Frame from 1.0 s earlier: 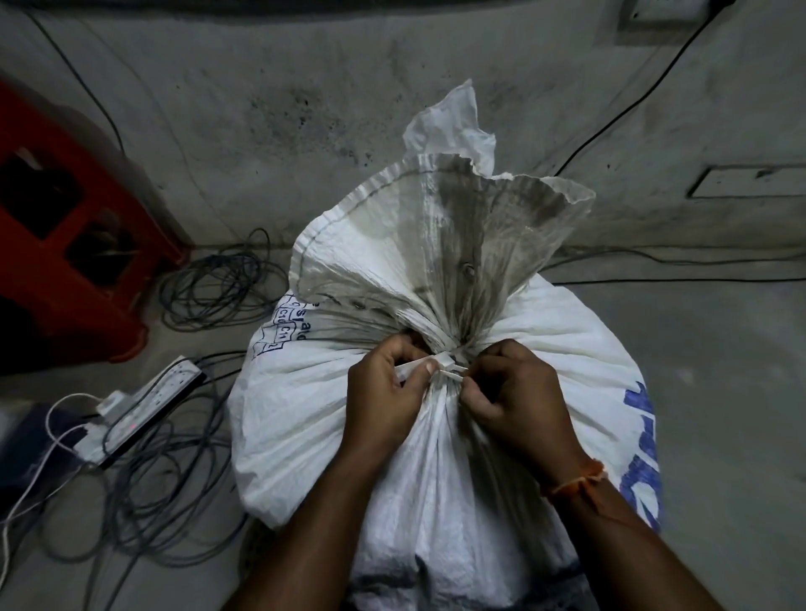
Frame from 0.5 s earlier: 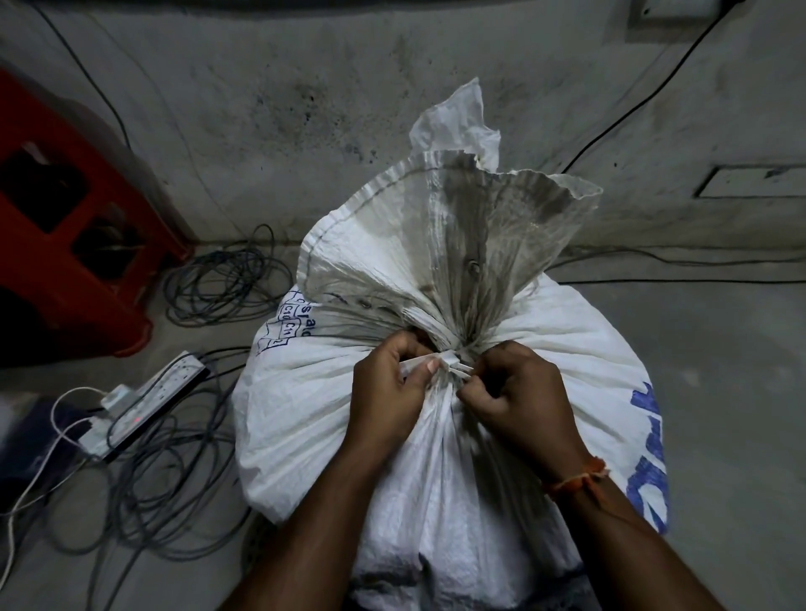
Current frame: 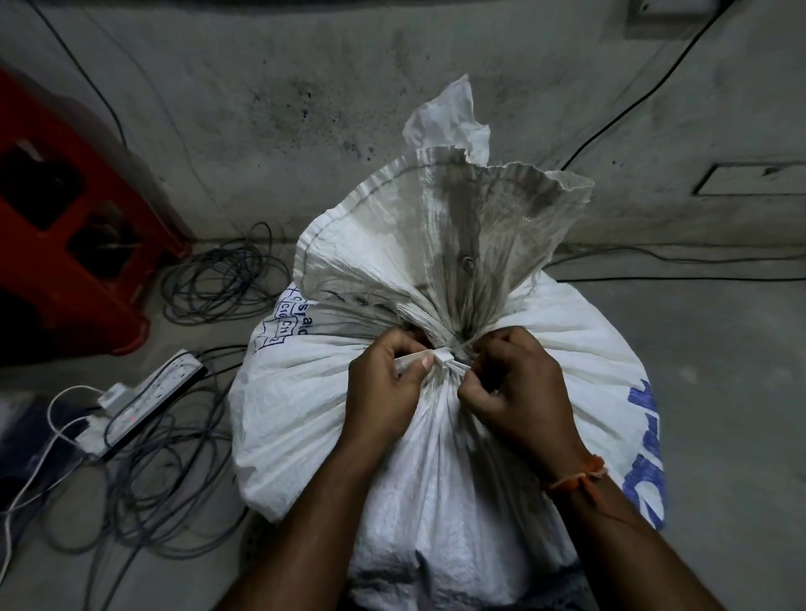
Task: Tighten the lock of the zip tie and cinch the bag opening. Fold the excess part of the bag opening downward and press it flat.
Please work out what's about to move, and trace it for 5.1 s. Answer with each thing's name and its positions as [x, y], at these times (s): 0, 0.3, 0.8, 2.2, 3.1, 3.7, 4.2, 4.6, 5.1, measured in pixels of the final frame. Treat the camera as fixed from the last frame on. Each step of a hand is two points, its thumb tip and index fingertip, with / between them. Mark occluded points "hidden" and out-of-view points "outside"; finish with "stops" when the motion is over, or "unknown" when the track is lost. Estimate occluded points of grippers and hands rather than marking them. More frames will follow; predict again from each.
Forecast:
white woven sack with blue print: [443, 407] [444, 406] [444, 406] [448, 411] [441, 391] [441, 405] [458, 434] [461, 444] [449, 430]
left hand: [433, 355]/[423, 356] [432, 354]/[423, 357] [429, 355]/[423, 358] [431, 361]/[425, 364] [459, 230]/[414, 197] [514, 170]/[486, 145] [492, 195]/[487, 227] [457, 215]/[309, 103] [457, 247]/[429, 281]
right hand: [471, 379]/[477, 374] [446, 375]/[459, 378] [453, 383]/[450, 372] [437, 372]/[442, 356] [472, 203]/[501, 199] [505, 149]/[472, 191] [462, 306]/[467, 180] [475, 276]/[483, 285] [498, 263]/[493, 273]

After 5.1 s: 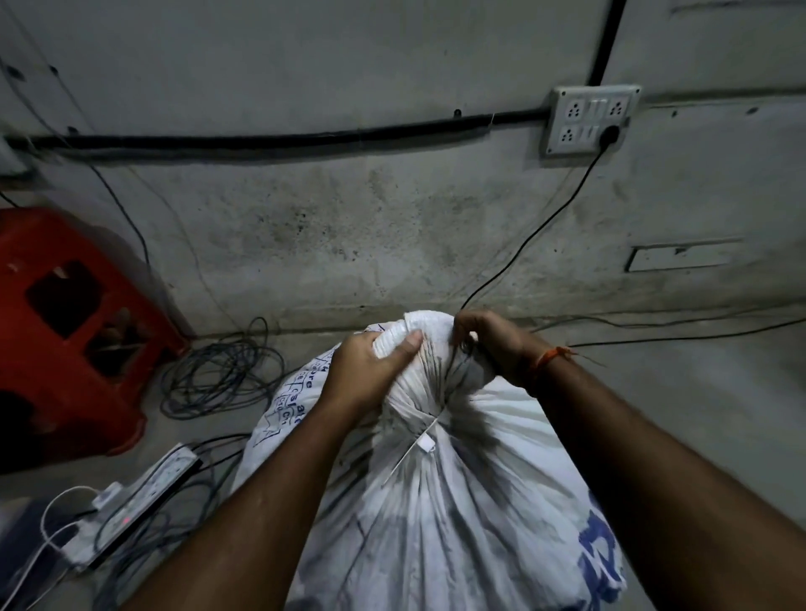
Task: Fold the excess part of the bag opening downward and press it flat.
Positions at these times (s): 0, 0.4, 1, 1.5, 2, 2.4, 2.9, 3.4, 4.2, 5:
white woven sack with blue print: [428, 472] [423, 472] [409, 476] [411, 492] [413, 483] [422, 449] [480, 78] outside outside outside
white zip tie with tag: [424, 441] [424, 441] [424, 441] [424, 441] [424, 441] [400, 324] hidden hidden hidden outside
left hand: [422, 334]/[405, 359] [403, 350]/[413, 389] [407, 460]/[383, 396] [373, 515]/[373, 414] [378, 473]/[376, 421] [398, 395]/[378, 375] outside outside outside outside
right hand: [451, 343]/[449, 350] [419, 436]/[420, 346] [413, 423]/[414, 385] [469, 481]/[440, 397] [453, 462]/[445, 407] [460, 395]/[457, 382] outside outside outside outside

